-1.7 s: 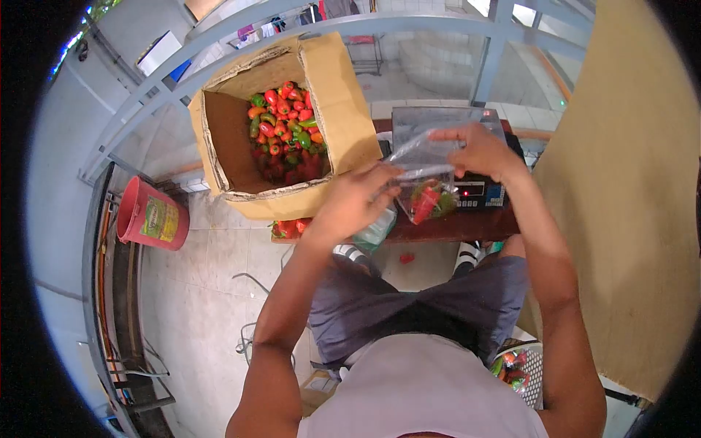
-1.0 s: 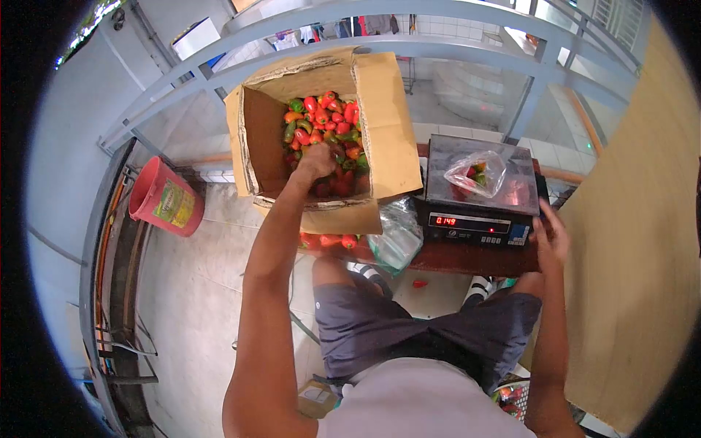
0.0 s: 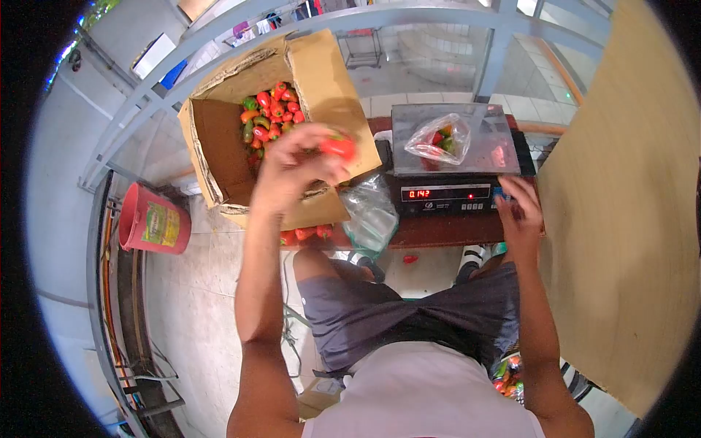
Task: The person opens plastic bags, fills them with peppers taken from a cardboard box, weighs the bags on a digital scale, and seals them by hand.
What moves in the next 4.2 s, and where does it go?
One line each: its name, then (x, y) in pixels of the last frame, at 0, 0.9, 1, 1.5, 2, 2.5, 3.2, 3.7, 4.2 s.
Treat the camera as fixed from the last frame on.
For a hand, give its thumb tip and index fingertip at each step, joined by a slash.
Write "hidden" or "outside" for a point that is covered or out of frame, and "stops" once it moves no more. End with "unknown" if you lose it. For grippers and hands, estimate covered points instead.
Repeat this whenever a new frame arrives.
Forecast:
red pepper: (337, 148) (342, 134) (291, 145) (259, 171) (252, 180) (243, 184) (237, 187) (280, 174) (438, 134)
left hand: (336, 161)/(337, 134) (350, 154)/(330, 124) (292, 158)/(272, 130) (260, 175)/(251, 163) (251, 185)/(242, 172) (243, 189)/(234, 177) (236, 192)/(229, 180) (287, 190)/(274, 164) (415, 133)/(422, 115)
right hand: (498, 199)/(503, 180) (515, 164)/(516, 143) (525, 199)/(525, 190) (517, 234)/(520, 241) (519, 241)/(522, 242) (516, 239)/(524, 241) (519, 233)/(524, 233) (511, 222)/(517, 221) (469, 144)/(462, 138)

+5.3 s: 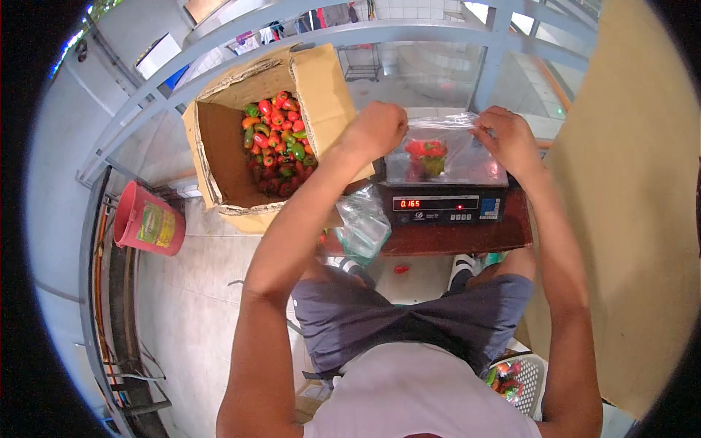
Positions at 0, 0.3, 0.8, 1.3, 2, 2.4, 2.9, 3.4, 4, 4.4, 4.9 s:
clear plastic bag of peppers: (432, 151) (426, 218) (422, 382) (415, 383) (475, 379) (456, 385) (433, 409) (414, 394) (420, 328) (420, 290) (439, 317)
left hand: (401, 127)/(400, 125) (455, 196)/(447, 188) (466, 349)/(445, 334) (420, 299)/(390, 312) (409, 369)/(406, 361) (437, 341)/(440, 334) (412, 360)/(416, 352) (414, 349)/(421, 339) (421, 310)/(419, 305) (434, 313)/(433, 306) (438, 333)/(437, 325)
right hand: (477, 131)/(483, 127) (462, 177)/(464, 162) (420, 415)/(390, 395) (400, 420)/(393, 410) (479, 368)/(477, 363) (469, 371)/(461, 361) (452, 402)/(452, 393) (425, 366)/(414, 350) (426, 303)/(425, 296) (440, 298)/(435, 294) (443, 329)/(441, 324)

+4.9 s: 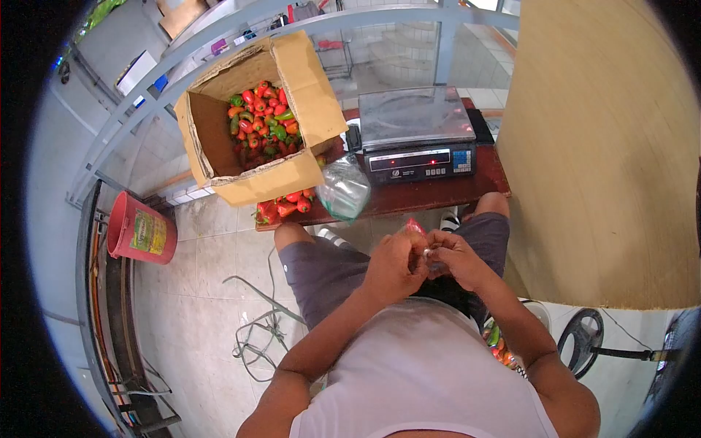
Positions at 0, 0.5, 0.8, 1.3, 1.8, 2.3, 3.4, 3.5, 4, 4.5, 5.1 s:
clear plastic bag of peppers: (419, 239) (433, 253) (502, 296) (511, 336) hidden hidden hidden hidden hidden hidden hidden
clear plastic bag: hidden hidden hidden hidden hidden hidden (389, 176) (391, 193) (391, 183) (389, 213) (390, 215)
left hand: (422, 257)/(418, 244) (423, 251)/(427, 231) (419, 256)/(426, 242) (373, 258)/(375, 250) (325, 189)/(330, 185) (345, 191)/(338, 192) (331, 199)/(338, 199) (344, 210)/(346, 206) (330, 181)/(332, 179) (370, 214)/(373, 210) (365, 215)/(361, 196)
right hand: (427, 253)/(424, 248) (459, 254)/(458, 233) (519, 284)/(496, 269) (507, 349)/(511, 339) (466, 261)/(469, 245) (358, 232)/(351, 214) (442, 156)/(397, 153) (409, 179)/(400, 174) (426, 177)/(426, 177) (392, 231)/(385, 197) (406, 201)/(408, 198)

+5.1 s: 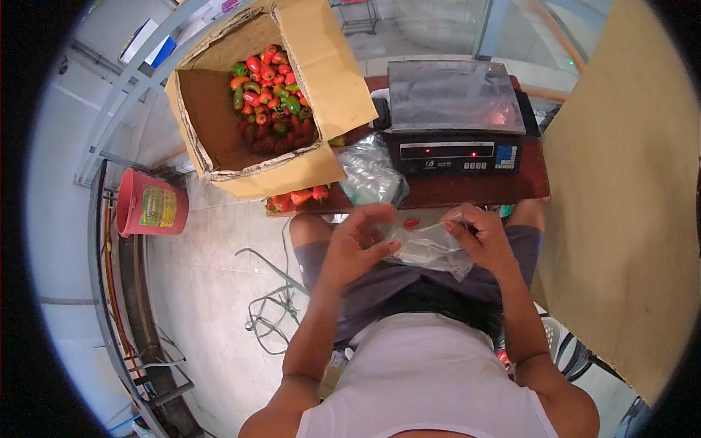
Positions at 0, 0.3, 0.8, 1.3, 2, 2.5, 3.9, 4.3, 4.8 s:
clear plastic bag: (427, 243) (430, 244) (443, 247) (446, 248) (416, 233) (415, 241) (407, 240) (399, 239) (412, 244)
left hand: (397, 240)/(393, 215) (410, 238)/(406, 213) (419, 244)/(414, 248) (419, 254)/(419, 257) (423, 246)/(421, 248) (426, 261)/(413, 258) (422, 264)/(421, 262) (421, 269)/(418, 269) (385, 246)/(379, 247)
right hand: (447, 227)/(449, 221) (445, 231)/(447, 222) (453, 233)/(455, 227) (454, 231)/(456, 224) (434, 242)/(436, 238) (434, 240)/(433, 246) (428, 250)/(433, 250) (426, 257)/(426, 260) (461, 223)/(453, 231)

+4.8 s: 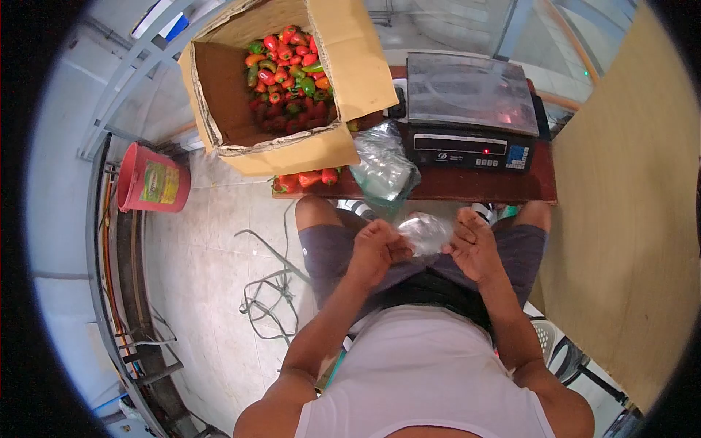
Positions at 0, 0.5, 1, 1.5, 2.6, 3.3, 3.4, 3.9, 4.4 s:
clear plastic bag: (423, 233) (413, 233) (426, 237) (435, 225) (428, 224) (524, 193) stops
left hand: (395, 233)/(388, 234) (394, 229)/(384, 223) (413, 231)/(412, 219) (418, 228)/(415, 215) (414, 228)/(415, 219) (283, 98)/(279, 87) (298, 108)/(289, 95) (308, 119)/(295, 96) (308, 115)/(299, 93)
right hand: (473, 216)/(465, 223) (441, 228)/(443, 216) (446, 229)/(448, 216) (456, 217)/(456, 197) (452, 225)/(446, 213) (526, 209)/(530, 202) (528, 206)/(532, 201) stops

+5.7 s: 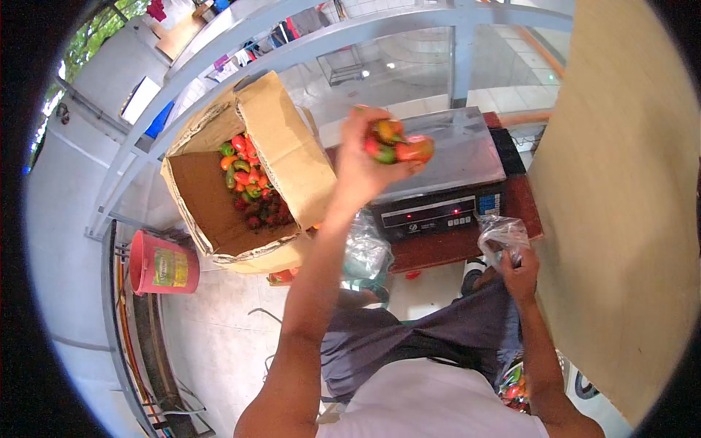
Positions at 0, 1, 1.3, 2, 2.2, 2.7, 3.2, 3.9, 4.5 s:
clear plastic bag: (503, 240) (507, 238) (507, 238) (504, 234) (504, 235) (508, 235) (503, 236) (489, 249) (453, 237)
handful of red and orange peppers: (396, 143) (418, 161) (418, 157) stops
small green pepper: hidden (404, 184) (404, 184) (404, 184) (405, 184) (406, 178) (242, 206) (406, 177) (448, 233)
red and green pepper: hidden hidden hidden (394, 168) (394, 168) (394, 168) (394, 168) (425, 209) (450, 245)
left hand: (412, 164)/(390, 119) (426, 163)/(421, 135) (414, 141)/(411, 127) (391, 207)/(390, 195) (396, 192)/(397, 180) (405, 190)/(403, 170) (249, 215)/(233, 202) (399, 178)/(399, 164) (443, 244)/(448, 231)
right hand: (508, 253)/(512, 244) (510, 255)/(516, 241) (511, 256)/(514, 243) (507, 251)/(511, 236) (509, 252)/(514, 239) (513, 252)/(519, 241) (508, 253)/(515, 238) (500, 266)/(504, 248) (457, 250)/(461, 221)

